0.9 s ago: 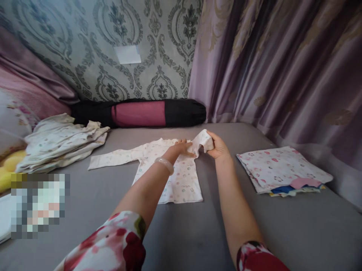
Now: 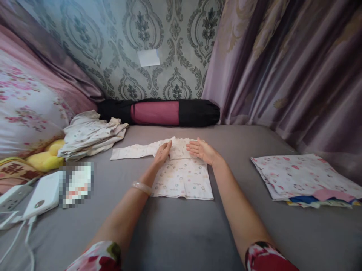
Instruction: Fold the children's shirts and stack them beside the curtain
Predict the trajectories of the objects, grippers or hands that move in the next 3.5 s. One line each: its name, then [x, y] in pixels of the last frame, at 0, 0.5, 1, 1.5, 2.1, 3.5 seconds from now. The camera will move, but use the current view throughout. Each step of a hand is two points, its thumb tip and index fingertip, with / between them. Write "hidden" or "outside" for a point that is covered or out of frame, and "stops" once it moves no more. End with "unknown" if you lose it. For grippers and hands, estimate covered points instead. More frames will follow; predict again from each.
left hand: [172, 143]/[172, 145] [173, 151]/[177, 150] [169, 150]/[170, 143] [167, 151]/[170, 145] [166, 153]/[170, 144] [175, 150]/[170, 145]
right hand: [197, 138]/[189, 143] [223, 137]/[212, 139] [196, 144]/[195, 142] [183, 152]/[185, 145] [193, 149]/[200, 143] [183, 144]/[189, 139]

